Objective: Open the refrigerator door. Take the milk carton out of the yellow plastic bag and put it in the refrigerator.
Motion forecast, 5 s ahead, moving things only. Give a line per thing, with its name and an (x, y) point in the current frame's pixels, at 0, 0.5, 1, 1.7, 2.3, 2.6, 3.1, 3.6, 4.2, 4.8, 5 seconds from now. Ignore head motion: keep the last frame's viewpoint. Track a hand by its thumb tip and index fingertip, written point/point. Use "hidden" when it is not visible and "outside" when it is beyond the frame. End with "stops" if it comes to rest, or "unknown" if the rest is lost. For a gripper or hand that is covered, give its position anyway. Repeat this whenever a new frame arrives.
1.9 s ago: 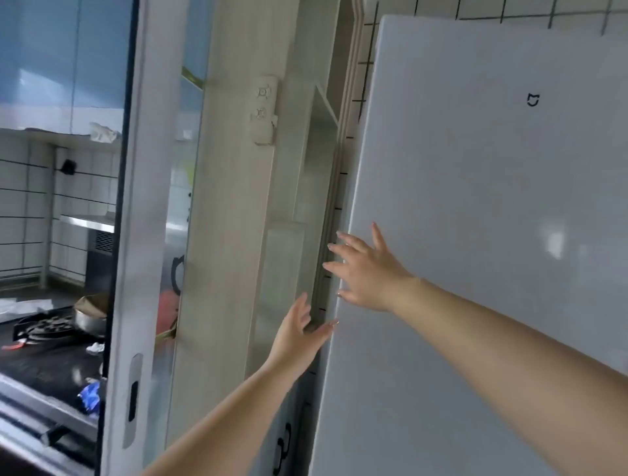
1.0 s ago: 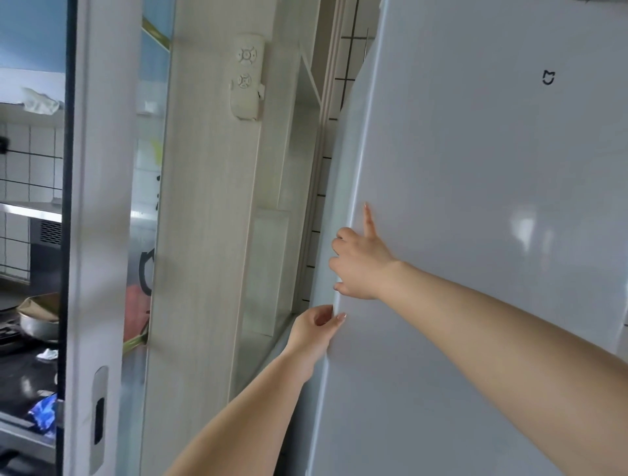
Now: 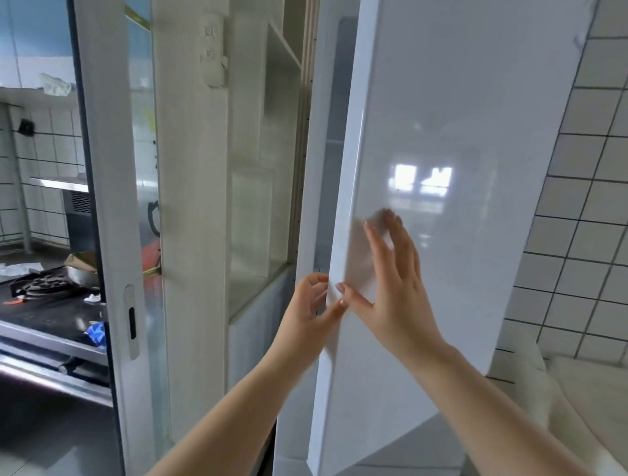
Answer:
white refrigerator door: (442, 196) (564, 268) outside outside outside outside outside stops
left hand: (351, 297)/(340, 283) outside/(515, 357) outside outside outside outside outside outside outside outside outside
right hand: (342, 280)/(369, 218) (608, 438)/outside outside outside outside outside outside outside outside outside outside

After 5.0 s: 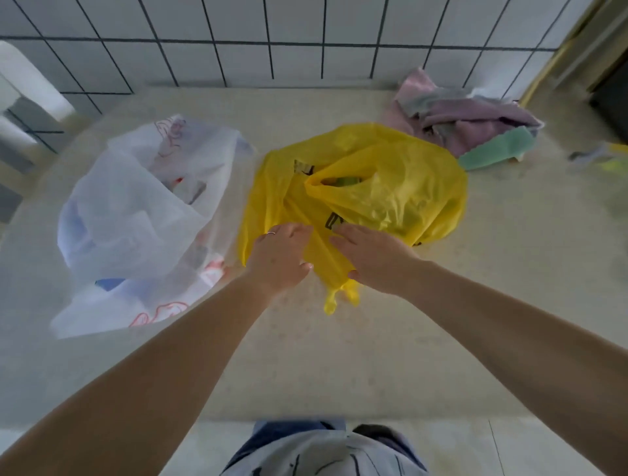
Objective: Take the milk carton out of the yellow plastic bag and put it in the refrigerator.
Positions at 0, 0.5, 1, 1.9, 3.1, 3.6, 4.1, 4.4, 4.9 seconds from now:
yellow plastic bag: (351, 196) (351, 194) (357, 197) (371, 197) (371, 197) (371, 197) (371, 197) (371, 197) hidden
small white and green milk carton: hidden hidden (349, 187) (348, 201) (322, 190) (278, 223) (34, 450) outside hidden
small white and green milk carton: hidden hidden (381, 184) (393, 192) (380, 189) (331, 209) (171, 361) outside outside
left hand: (311, 260)/(309, 222) (321, 227)/(317, 188) (342, 210)/(346, 196) (346, 211)/(340, 192) (320, 178)/(288, 176) (270, 235)/(276, 238) (74, 459)/(79, 452) outside outside
right hand: (342, 269)/(325, 228) (353, 216)/(330, 191) (400, 208)/(380, 173) (395, 194)/(396, 176) (369, 193)/(376, 175) (318, 215)/(321, 193) (135, 398)/(150, 338) outside outside

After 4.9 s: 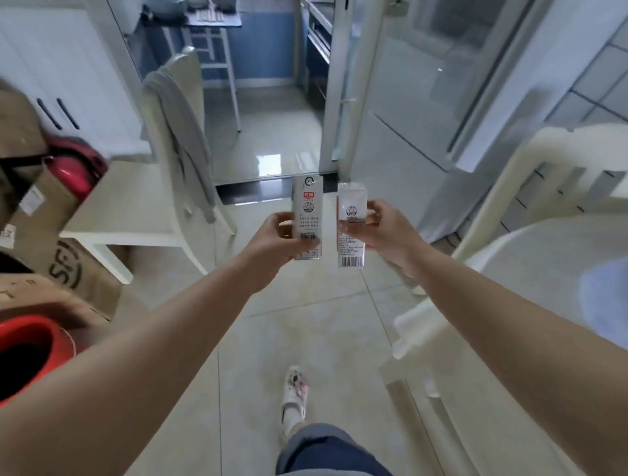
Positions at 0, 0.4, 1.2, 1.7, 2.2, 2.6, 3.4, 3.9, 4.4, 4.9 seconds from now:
small white and green milk carton: (307, 217) (269, 101) outside outside outside outside outside outside outside outside
small white and green milk carton: (351, 225) (305, 108) outside outside outside outside outside outside stops
left hand: (316, 245)/(302, 221) (275, 109)/(270, 103) outside outside outside outside outside outside outside outside
right hand: (337, 226)/(351, 208) (294, 102)/(304, 93) outside outside outside outside outside outside stops

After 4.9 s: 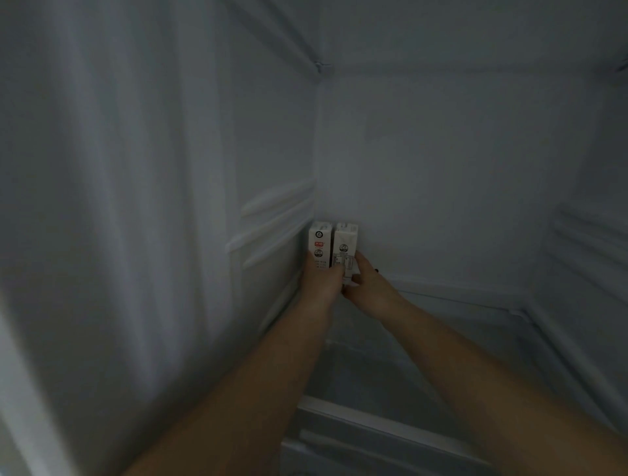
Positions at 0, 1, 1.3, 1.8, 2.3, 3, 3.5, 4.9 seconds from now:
small white and green milk carton: (320, 250) (312, 266) (312, 266) hidden hidden hidden hidden hidden
small white and green milk carton: (344, 253) (337, 272) (337, 272) hidden hidden hidden hidden hidden
left hand: (340, 273)/(333, 245) (336, 418)/(334, 361) outside unknown
right hand: (341, 284)/(341, 250) (376, 403)/(375, 339) outside unknown

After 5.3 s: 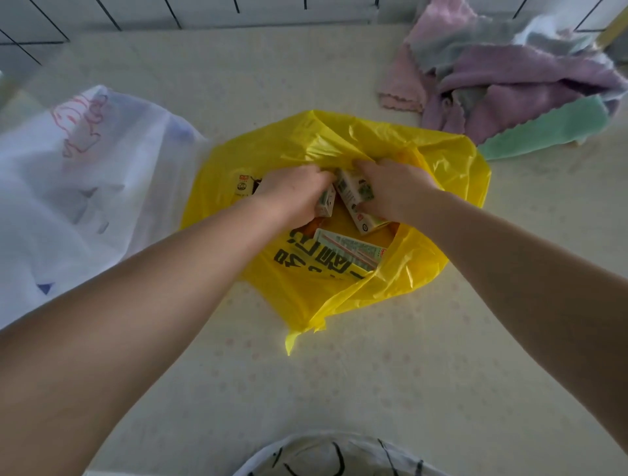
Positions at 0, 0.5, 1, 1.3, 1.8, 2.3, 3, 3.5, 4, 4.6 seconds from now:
small white and green milk carton: (325, 199) (325, 195) (275, 221) (283, 245) (279, 236) (217, 318) outside outside outside outside
small white and green milk carton: (358, 201) (359, 208) (338, 213) (334, 216) (327, 211) (275, 290) outside outside outside outside
left hand: (317, 198)/(333, 180) (329, 208)/(329, 169) (277, 230)/(259, 189) (263, 271)/(270, 227) (277, 264)/(256, 232) (232, 351)/(204, 307) outside outside outside outside
right hand: (356, 203)/(357, 160) (353, 210)/(369, 174) (352, 231)/(347, 192) (339, 236)/(349, 202) (335, 230)/(336, 189) (289, 319)/(268, 260) outside outside outside outside

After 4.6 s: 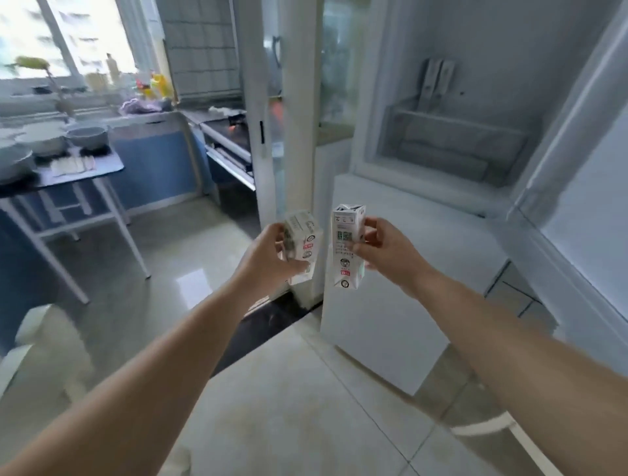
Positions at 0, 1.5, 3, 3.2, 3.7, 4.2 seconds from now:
small white and green milk carton: (301, 246) (460, 65) (461, 72) stops
small white and green milk carton: (348, 246) (476, 71) (473, 76) stops
left hand: (307, 266)/(295, 233) (464, 83)/(471, 65) (456, 87)/(459, 78) (455, 90)/(456, 83) (452, 89)/(451, 83) (451, 88)/(450, 84)
right hand: (347, 242)/(354, 223) (478, 81)/(491, 74) (470, 94)/(479, 81) (467, 99)/(480, 80) (465, 95)/(477, 77) (465, 95)/(475, 78)

